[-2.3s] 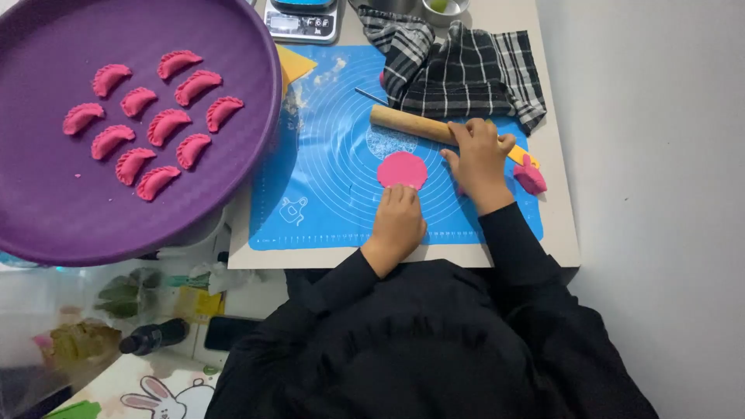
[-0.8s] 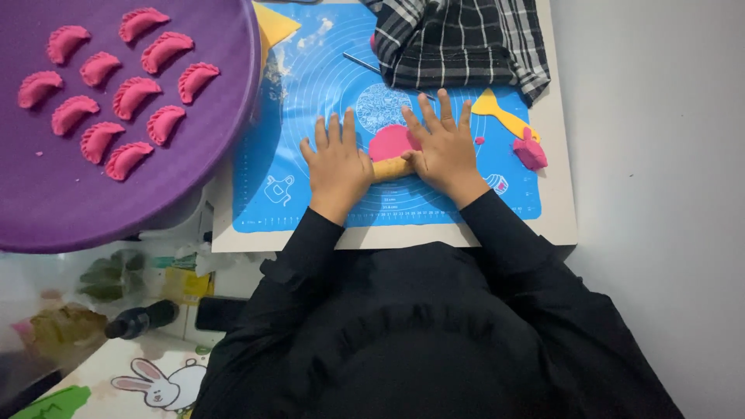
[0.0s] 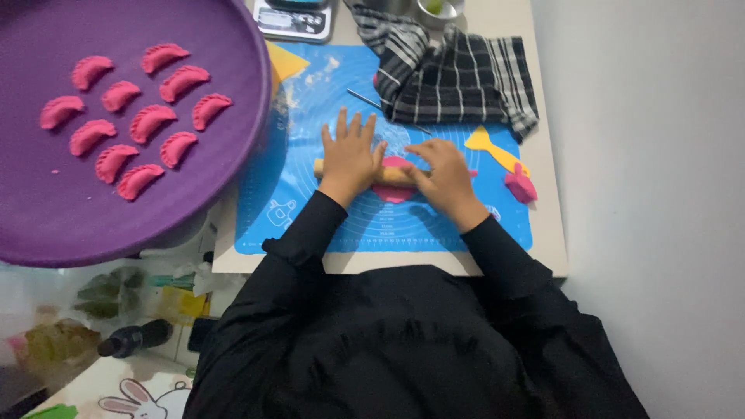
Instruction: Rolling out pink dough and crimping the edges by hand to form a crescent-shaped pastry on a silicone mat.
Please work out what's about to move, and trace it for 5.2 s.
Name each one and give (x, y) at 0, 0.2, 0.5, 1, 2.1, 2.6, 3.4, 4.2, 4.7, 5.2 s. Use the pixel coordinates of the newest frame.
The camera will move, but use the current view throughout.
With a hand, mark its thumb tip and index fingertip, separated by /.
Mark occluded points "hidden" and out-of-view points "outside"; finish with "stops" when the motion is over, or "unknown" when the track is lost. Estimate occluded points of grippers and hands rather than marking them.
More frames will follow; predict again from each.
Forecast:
wooden rolling pin: (384, 175) (388, 175) (386, 186) (387, 204) (406, 181) (409, 192) (395, 167) (393, 193) (389, 200) (390, 155)
left hand: (387, 143)/(373, 118) (384, 144)/(370, 118) (376, 158)/(365, 137) (374, 195)/(362, 171) (388, 193)/(378, 169) (386, 222)/(392, 185) (378, 126)/(358, 98) (371, 175)/(357, 152) (372, 190)/(353, 161) (367, 105)/(331, 73)
right hand: (401, 167)/(404, 148) (394, 142)/(407, 112) (387, 158)/(404, 119) (389, 218)/(390, 185) (415, 155)/(412, 141) (424, 195)/(428, 167) (394, 131)/(416, 95) (388, 187)/(404, 143) (398, 191)/(408, 154) (393, 100)/(419, 57)

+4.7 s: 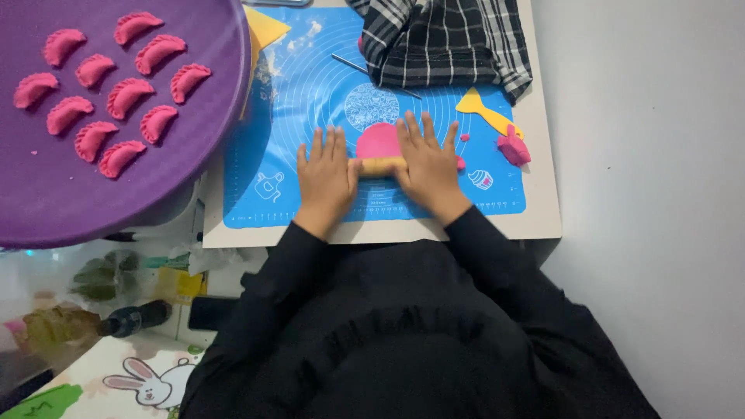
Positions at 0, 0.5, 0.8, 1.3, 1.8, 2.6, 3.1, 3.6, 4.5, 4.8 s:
wooden rolling pin: (377, 168) (377, 122) (375, 132) (515, 1) (509, 43) (512, 53) stops
left hand: (361, 160)/(341, 131) (353, 71)/(313, 37) (355, 95)/(318, 58) (359, 101)/(366, 82) (384, 131)/(385, 114) (388, 123)/(382, 120) (391, 122)/(386, 122) (390, 127)/(383, 126) (381, 137)/(375, 133) (381, 134)/(380, 127)
right hand: (388, 161)/(397, 121) (379, 63)/(404, 15) (375, 147)/(375, 116) (502, 49)/(532, 7) (493, 73)/(507, 47) (425, 125)/(418, 119) (424, 124)/(419, 116) (392, 132)/(395, 126) (392, 137)/(399, 130) (397, 135)/(399, 133)

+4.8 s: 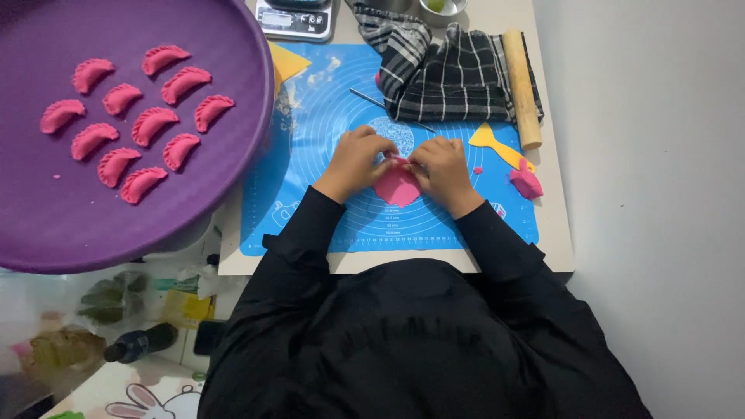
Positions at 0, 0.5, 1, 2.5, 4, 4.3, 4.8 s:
flat pink dough disc: (397, 184) (397, 185) (399, 185) (417, 149) (412, 196) stops
small pink dough lump: (469, 194) (469, 194) (469, 194) (469, 194) (469, 194) (470, 193) (414, 150)
left hand: (393, 164)/(392, 157) (387, 166)/(384, 166) (389, 175)/(387, 169) (348, 114)/(372, 99) (399, 150)/(401, 142) (401, 153)/(402, 144) (410, 160)/(416, 141)
right hand: (408, 164)/(411, 163) (403, 161)/(401, 159) (410, 172)/(408, 153) (422, 173)/(421, 152) (486, 205)/(486, 192) (466, 200)/(473, 189) (415, 153)/(416, 143)

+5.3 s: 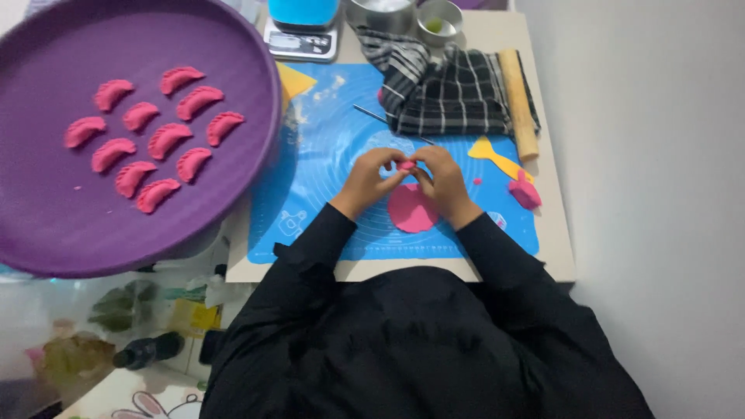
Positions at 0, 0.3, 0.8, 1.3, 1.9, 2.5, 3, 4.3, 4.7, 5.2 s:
left hand: (410, 170)/(408, 159) (406, 166)/(404, 158) (412, 171)/(409, 154) (408, 168)/(405, 162) (401, 160)/(402, 152) (411, 162)/(412, 163) (404, 161)/(412, 149) (408, 169)/(404, 134) (403, 164)/(388, 122) (402, 170)/(389, 126)
right hand: (409, 168)/(409, 159) (403, 175)/(404, 157) (405, 171)/(406, 159) (405, 169)/(404, 162) (423, 155)/(423, 142) (403, 173)/(408, 164) (405, 167)/(409, 158) (400, 176)/(402, 159) (401, 180)/(402, 152) (403, 173)/(408, 153)

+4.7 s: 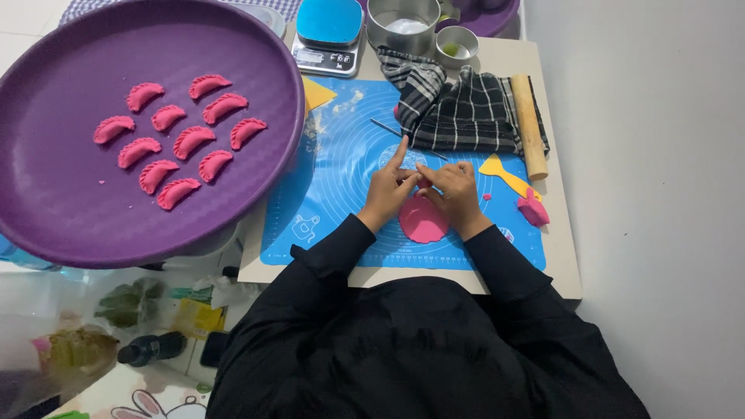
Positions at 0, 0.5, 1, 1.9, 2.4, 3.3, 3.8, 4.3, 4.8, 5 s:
small pink dough lump: (420, 179) (426, 179) (431, 182) (422, 177) (449, 169) stops
left hand: (418, 176)/(406, 135) (417, 181)/(407, 139) (418, 174)/(428, 159) (429, 176)/(426, 185) (410, 162)/(416, 157) (410, 169)/(416, 163) (413, 181)/(417, 171) stops
right hand: (415, 191)/(418, 164) (417, 184)/(424, 165) (420, 182)/(425, 175) (415, 189)/(419, 168) (422, 198)/(427, 188) (426, 222)/(425, 217) (427, 211)/(428, 213) (492, 185)/(495, 184) (483, 199)/(484, 197) (456, 176)/(458, 169)

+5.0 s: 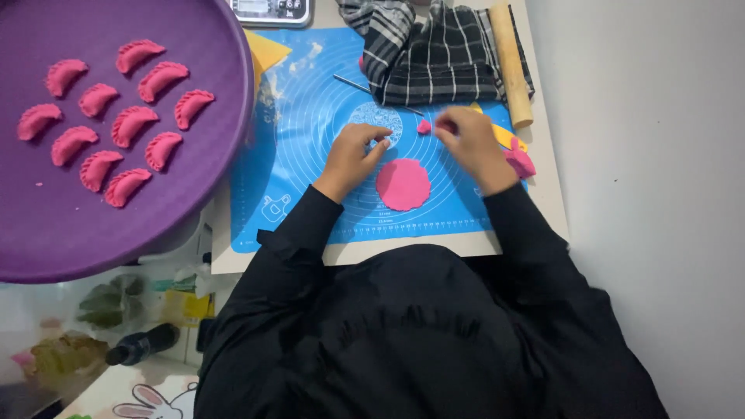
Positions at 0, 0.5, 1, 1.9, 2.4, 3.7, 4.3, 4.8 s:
small pink dough lump: (424, 127) (418, 134) (393, 141) (385, 134) (389, 133) (404, 125) (402, 120) (398, 120)
right hand: (433, 133)/(435, 125) (415, 130)/(413, 132) (392, 143)/(388, 138) (381, 147)/(383, 128) (389, 138)/(389, 119) (400, 130)/(402, 112) stops

